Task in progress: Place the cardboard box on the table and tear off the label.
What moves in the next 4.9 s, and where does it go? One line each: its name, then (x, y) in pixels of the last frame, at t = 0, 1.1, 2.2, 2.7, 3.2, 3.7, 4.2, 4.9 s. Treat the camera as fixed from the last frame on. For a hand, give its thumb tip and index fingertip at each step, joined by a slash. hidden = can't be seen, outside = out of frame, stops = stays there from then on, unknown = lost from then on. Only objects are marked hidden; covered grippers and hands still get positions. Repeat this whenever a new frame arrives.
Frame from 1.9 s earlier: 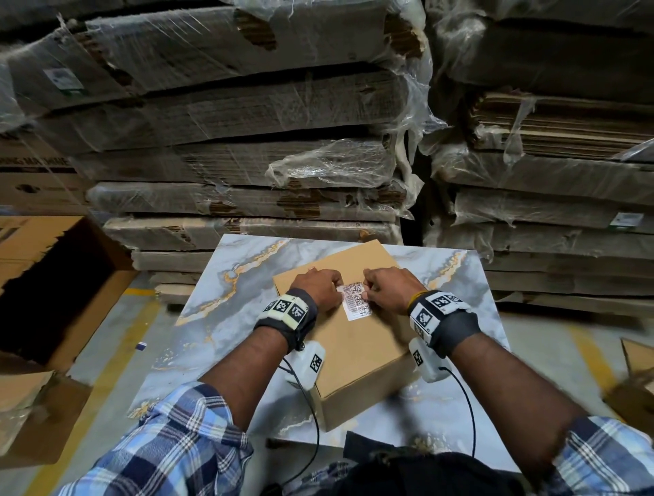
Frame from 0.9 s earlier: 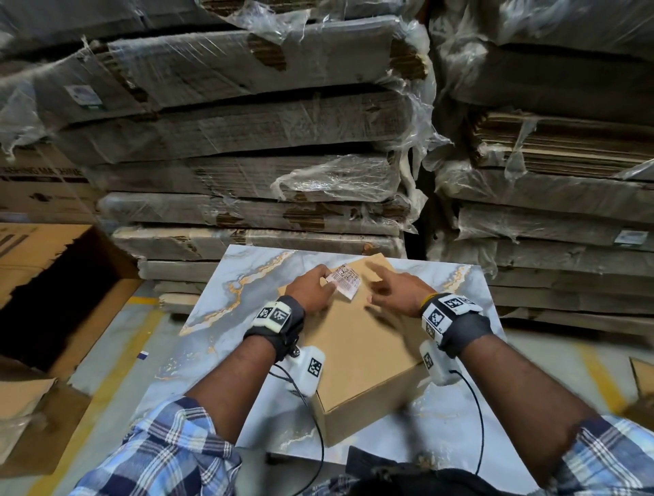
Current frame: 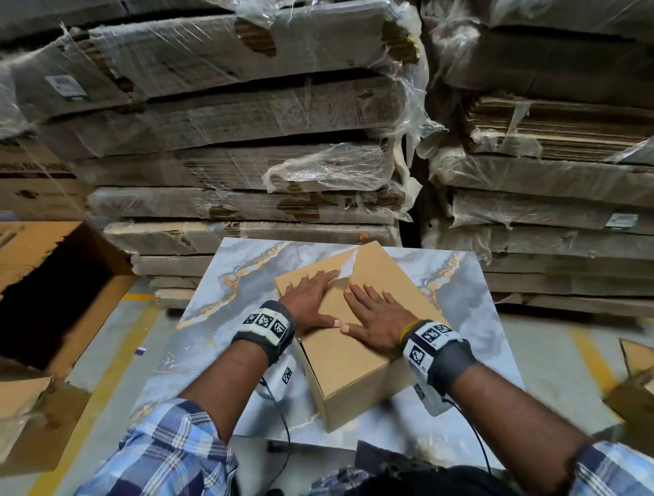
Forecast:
right hand: (341, 328)/(346, 293) (340, 358)/(346, 312) (336, 356)/(346, 308) (345, 369)/(349, 316) (342, 357)/(350, 310) (338, 338)/(348, 297) (333, 332)/(346, 291) (343, 361)/(348, 313)

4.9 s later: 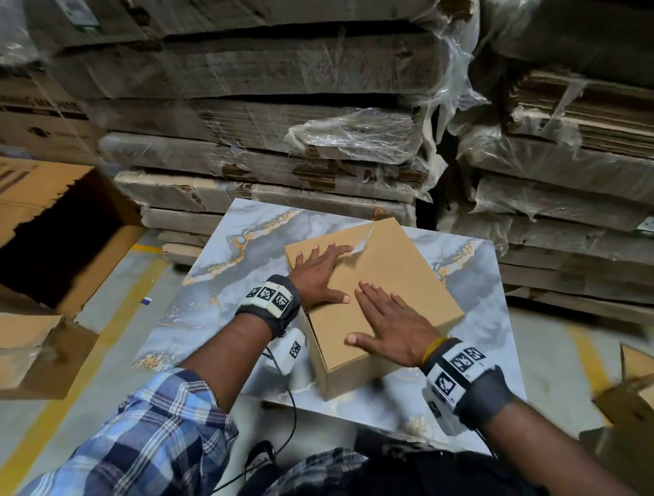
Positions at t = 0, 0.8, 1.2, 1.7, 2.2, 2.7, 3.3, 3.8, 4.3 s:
right hand: (349, 337)/(358, 289) (349, 341)/(361, 290) (354, 339)/(367, 289) (359, 342)/(371, 290) (360, 339)/(365, 291) (351, 324)/(360, 280) (339, 314)/(355, 271) (343, 332)/(359, 284) (356, 338)/(366, 289)

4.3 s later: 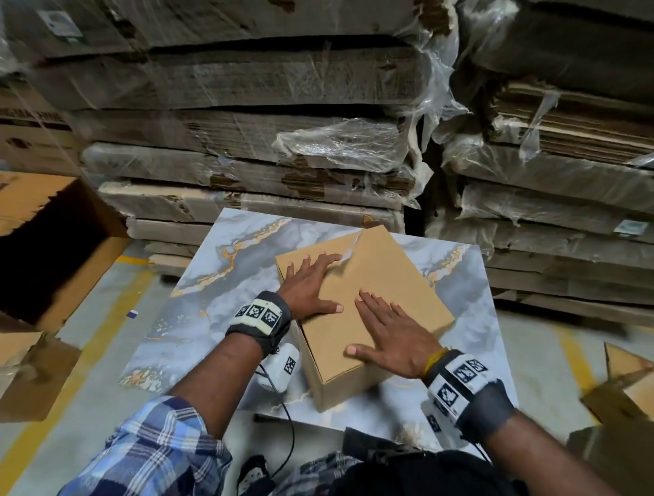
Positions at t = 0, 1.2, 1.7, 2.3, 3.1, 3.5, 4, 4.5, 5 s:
right hand: (348, 347)/(357, 297) (327, 323)/(346, 276) (332, 337)/(349, 284) (348, 360)/(356, 301) (345, 360)/(356, 301) (339, 353)/(352, 296) (350, 349)/(359, 295) (346, 348)/(353, 293) (371, 297)/(393, 262)

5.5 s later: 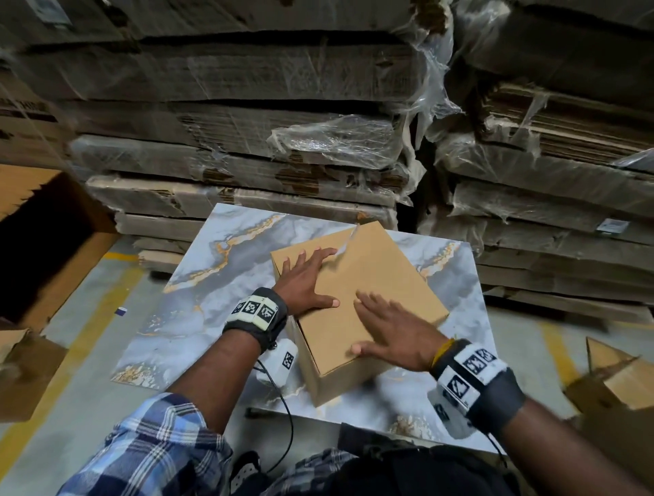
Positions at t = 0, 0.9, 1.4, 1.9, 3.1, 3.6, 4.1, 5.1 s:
plain brown cardboard box: (354, 311) (349, 309) (329, 311) (209, 341) outside outside outside outside
white barcode label: (342, 246) (342, 270) (315, 289) (185, 326) outside outside outside (166, 462)
left hand: (338, 303)/(334, 252) (328, 282)/(327, 282) (306, 305)/(301, 300) (169, 348)/(163, 339) outside outside outside (161, 476)/(159, 474)
right hand: (355, 348)/(355, 298) (378, 301)/(385, 275) (354, 314)/(367, 283) (222, 358)/(241, 313) outside outside/(34, 490) (68, 480)/(69, 477) (177, 461)/(179, 463)

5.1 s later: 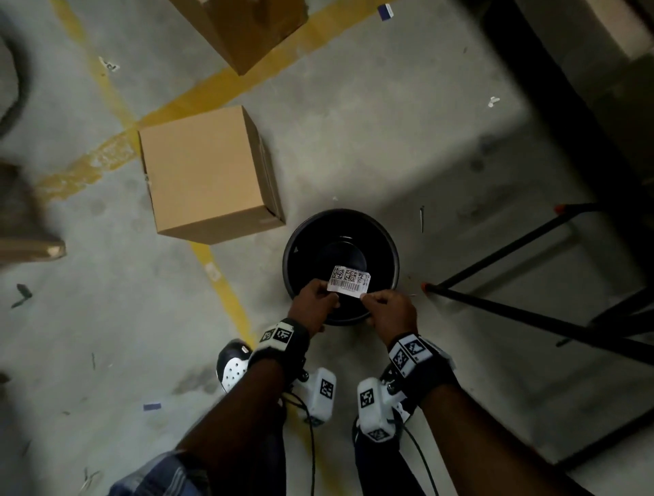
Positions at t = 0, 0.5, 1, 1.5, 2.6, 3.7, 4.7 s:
white barcode label: (348, 281) (340, 269) (336, 275) (340, 277) hidden hidden hidden
left hand: (337, 297)/(336, 290) (323, 295)/(304, 272) (328, 304)/(321, 285) (328, 305)/(321, 285) (320, 311)/(332, 304) unknown
right hand: (362, 295)/(362, 300) (351, 287)/(349, 289) (342, 282)/(342, 287) (341, 277)/(346, 283) (351, 304)/(353, 309) unknown

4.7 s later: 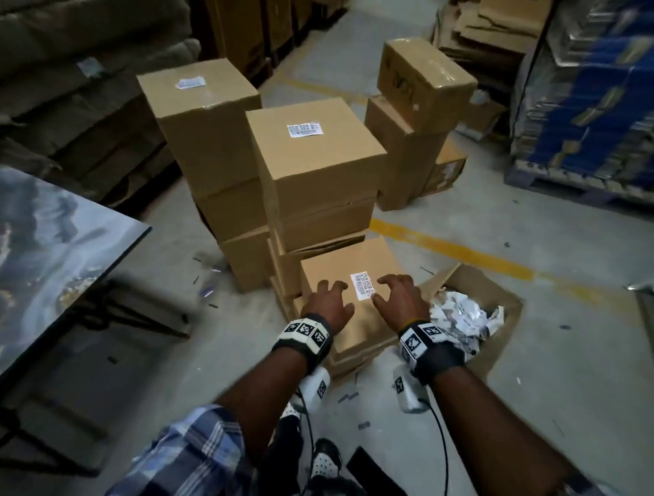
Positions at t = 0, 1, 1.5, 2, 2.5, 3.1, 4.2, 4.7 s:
brown cardboard box with barcode sticker: (356, 297) (354, 311) (243, 342) outside outside outside outside outside
left hand: (352, 306)/(344, 287) (340, 314)/(332, 292) (209, 352)/(196, 323) outside outside outside outside outside
right hand: (375, 297)/(378, 281) (360, 312)/(377, 286) (242, 355)/(261, 308) outside outside outside outside outside

